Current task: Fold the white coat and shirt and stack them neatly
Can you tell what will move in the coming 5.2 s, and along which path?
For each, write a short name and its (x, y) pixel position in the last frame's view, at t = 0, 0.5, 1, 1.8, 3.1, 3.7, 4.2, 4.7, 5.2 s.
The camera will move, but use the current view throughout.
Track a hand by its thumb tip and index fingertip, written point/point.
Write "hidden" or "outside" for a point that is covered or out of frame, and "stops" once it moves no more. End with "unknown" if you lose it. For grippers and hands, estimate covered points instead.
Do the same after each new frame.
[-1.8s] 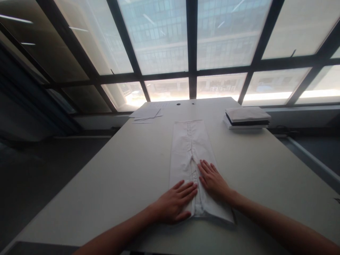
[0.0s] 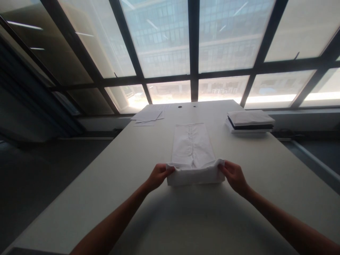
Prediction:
white shirt: (194, 157) (193, 154) (193, 153) (193, 153) (192, 153) (192, 153) (192, 154) (197, 171) (198, 173)
left hand: (174, 168)/(175, 175) (180, 151)/(178, 158) (179, 166)/(171, 152) (178, 166)/(179, 159) (185, 161)/(181, 151) (184, 157)/(187, 149) (192, 168)/(195, 157) (194, 183)/(198, 167) (193, 153)/(194, 145)
right hand: (219, 165)/(216, 168) (209, 152)/(213, 159) (209, 152)/(209, 156) (212, 156)/(212, 149) (202, 159)/(205, 149) (206, 155)/(202, 148) (201, 165)/(198, 154) (204, 176)/(200, 165) (198, 152)/(197, 143)

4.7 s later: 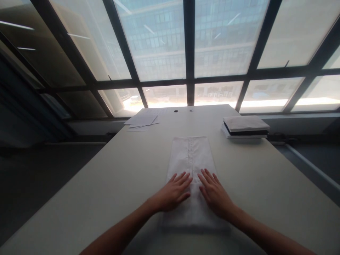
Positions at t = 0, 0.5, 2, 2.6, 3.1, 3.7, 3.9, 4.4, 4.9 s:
left hand: (190, 196)/(194, 178) (189, 161)/(190, 152) (180, 139)/(175, 138) (176, 133)/(174, 132) (170, 150)/(171, 149) (169, 164)/(173, 164) (171, 168)/(176, 167) (168, 174)/(176, 169) (195, 162)/(198, 151)
right hand: (201, 187)/(197, 175) (194, 159)/(193, 150) (202, 137)/(206, 137) (204, 132)/(207, 133) (212, 149)/(210, 149) (216, 165)/(209, 164) (217, 167)/(207, 166) (220, 167)/(209, 166) (196, 158)/(194, 150)

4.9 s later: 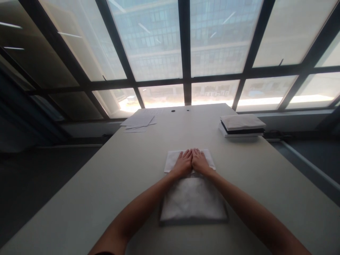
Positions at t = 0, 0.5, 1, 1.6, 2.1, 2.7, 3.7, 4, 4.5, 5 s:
left hand: (194, 162)/(196, 151) (182, 156)/(180, 149) (162, 155)/(163, 149) (176, 179)/(179, 168) (171, 173)/(174, 166) (167, 171)/(171, 168) (179, 179)/(180, 167) (180, 172)/(181, 163) (190, 158)/(189, 150) (170, 156)/(168, 149)
right hand: (194, 158)/(192, 150) (199, 154)/(200, 147) (212, 150)/(211, 145) (208, 170)/(203, 162) (216, 161)/(213, 158) (214, 166)/(211, 163) (201, 172)/(200, 162) (208, 161)/(211, 153) (193, 156)/(194, 148) (210, 152)/(211, 146)

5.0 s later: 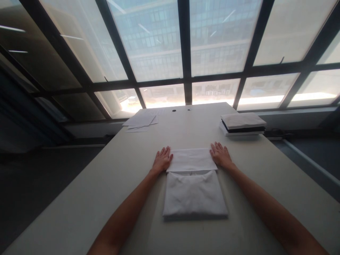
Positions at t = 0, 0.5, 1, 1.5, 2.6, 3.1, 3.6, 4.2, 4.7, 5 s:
white shirt: (194, 182) (194, 182) (194, 182) (194, 181) (193, 164) stops
left hand: (171, 155)/(170, 148) (175, 192)/(182, 178) (161, 219)/(177, 194) (166, 205)/(176, 200) (173, 169)/(172, 175) (173, 166)/(173, 168) (172, 163)/(170, 155) (200, 162)/(199, 152) (193, 159)/(194, 150) (182, 153)/(183, 147)
right hand: (211, 151)/(212, 145) (222, 183)/(211, 175) (233, 212)/(213, 194) (230, 213)/(213, 195) (213, 164)/(215, 171) (210, 156)/(214, 163) (210, 156)/(213, 155) (208, 154)/(207, 148) (191, 155)/(194, 149) (194, 155)/(201, 148)

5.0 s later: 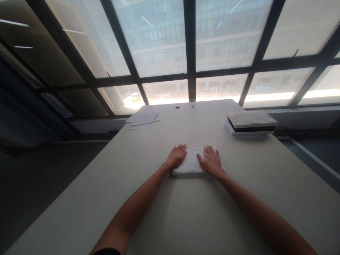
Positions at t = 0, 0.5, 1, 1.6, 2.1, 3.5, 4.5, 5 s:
white shirt: (196, 161) (196, 163) (196, 163) (197, 161) (197, 158) (199, 168) (238, 150) (255, 110)
left hand: (186, 152)/(186, 146) (178, 149)/(179, 148) (179, 156)/(178, 156) (189, 185)/(195, 187) (205, 152)/(209, 147) (187, 150)/(181, 152) (219, 141)/(211, 138) (238, 109)/(233, 106)
right hand: (198, 155)/(205, 148) (215, 150)/(218, 146) (200, 171)/(201, 161) (196, 166)/(199, 155) (191, 177)/(194, 161) (225, 173)/(225, 162) (258, 159)/(257, 155) (274, 109)/(277, 107)

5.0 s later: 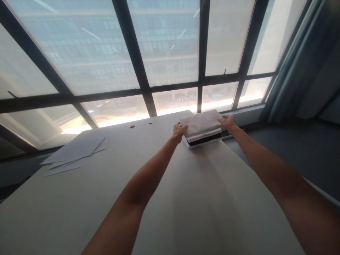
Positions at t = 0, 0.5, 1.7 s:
white shirt: (202, 124) (201, 129) (200, 131)
left hand: (189, 124)/(185, 122) (183, 131)/(179, 128) (147, 198)/(148, 185)
right hand: (218, 120)/(220, 118) (220, 124)/(221, 124) (152, 194)/(151, 181)

